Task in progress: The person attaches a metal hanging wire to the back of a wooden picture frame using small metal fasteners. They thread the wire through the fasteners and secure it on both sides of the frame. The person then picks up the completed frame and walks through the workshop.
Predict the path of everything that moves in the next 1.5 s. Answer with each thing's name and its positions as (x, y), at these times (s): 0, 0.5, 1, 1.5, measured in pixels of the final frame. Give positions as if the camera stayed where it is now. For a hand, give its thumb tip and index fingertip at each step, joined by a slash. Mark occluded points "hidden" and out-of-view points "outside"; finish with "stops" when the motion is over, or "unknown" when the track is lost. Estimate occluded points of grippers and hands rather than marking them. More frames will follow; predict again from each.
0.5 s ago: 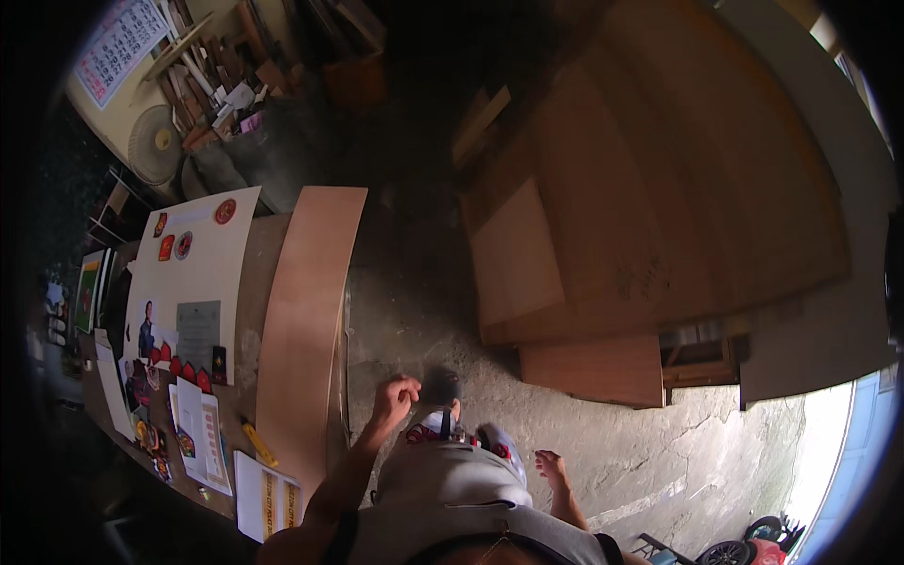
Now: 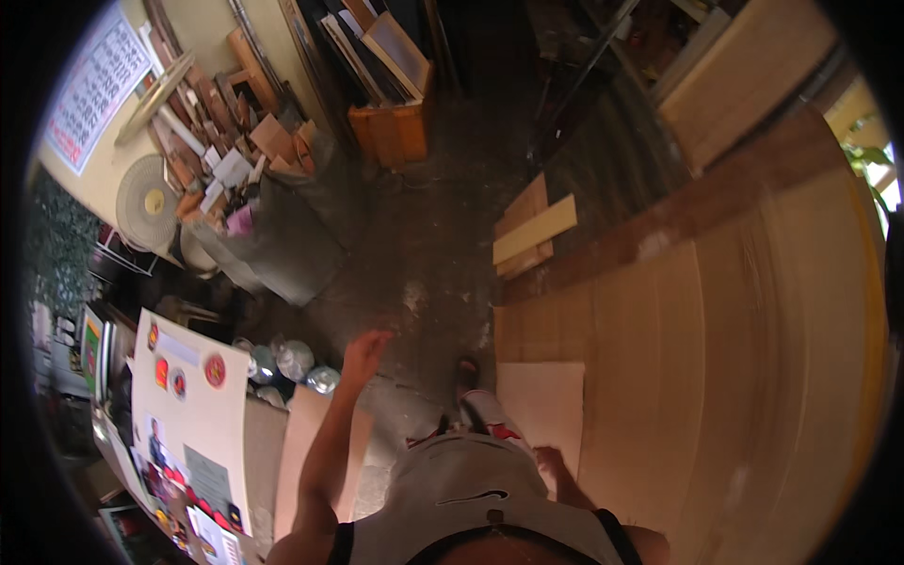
left hand: (382, 340)/(388, 337) (386, 252)/(385, 260) (442, 68)/(445, 70) (455, 58)/(455, 59)
right hand: (537, 440)/(533, 443) (516, 168)/(518, 169) (527, 73)/(524, 73) outside

